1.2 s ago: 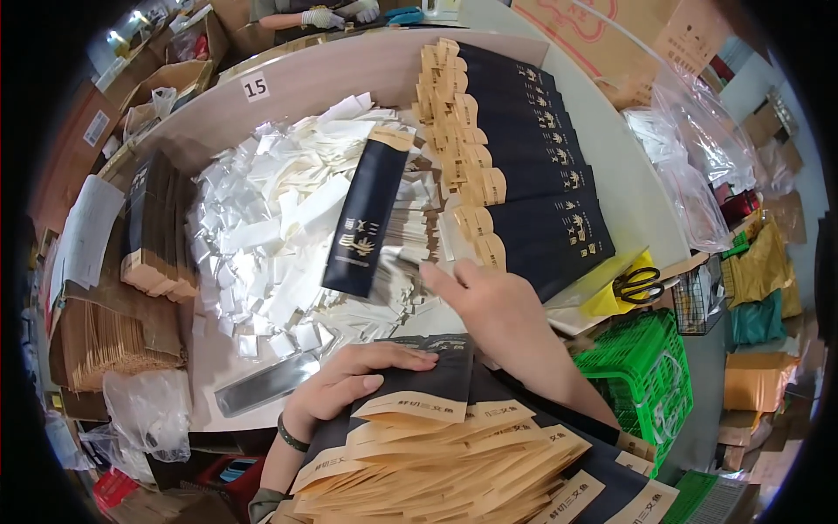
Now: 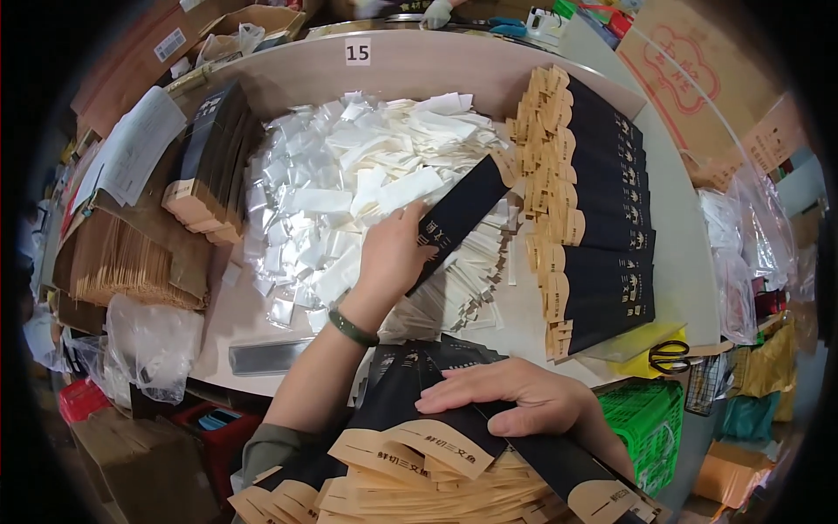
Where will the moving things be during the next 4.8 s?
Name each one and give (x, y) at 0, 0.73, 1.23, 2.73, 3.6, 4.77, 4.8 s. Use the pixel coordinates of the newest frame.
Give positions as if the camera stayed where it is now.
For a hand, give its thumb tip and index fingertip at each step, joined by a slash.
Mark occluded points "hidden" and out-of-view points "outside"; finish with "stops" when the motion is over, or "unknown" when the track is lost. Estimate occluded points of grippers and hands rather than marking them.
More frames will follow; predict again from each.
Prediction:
stack of black and tan paper sleeves: (426, 445) (434, 475) (474, 505) (499, 340) (527, 435) (415, 405) (412, 400)
single black and tan paper sleeve: (456, 216) (541, 454) hidden hidden hidden hidden hidden
left hand: (428, 249)/(422, 216) (457, 346)/(452, 348) (477, 400)/(580, 369) (428, 234)/(454, 243) (439, 392)/(473, 371) (485, 502)/(503, 503) (479, 504)/(498, 504)
right hand: (494, 437)/(431, 403) (512, 455)/(462, 432) (546, 427)/(499, 364) (561, 272)/(533, 252) (537, 339)/(485, 347) (472, 505)/(515, 407) (459, 500)/(515, 394)

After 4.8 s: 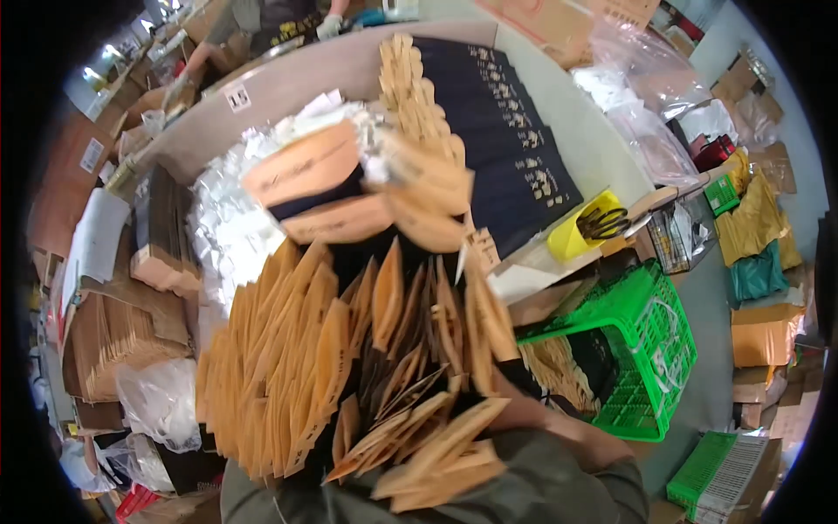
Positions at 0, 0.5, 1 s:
stack of black and tan paper sleeves: (354, 347) (315, 283) (374, 323)
left hand: (451, 425)/(480, 424) (240, 454)/(276, 454) (237, 503)/(259, 504)
right hand: (442, 433)/(455, 316) (444, 370)/(453, 199) (455, 388)/(458, 262)

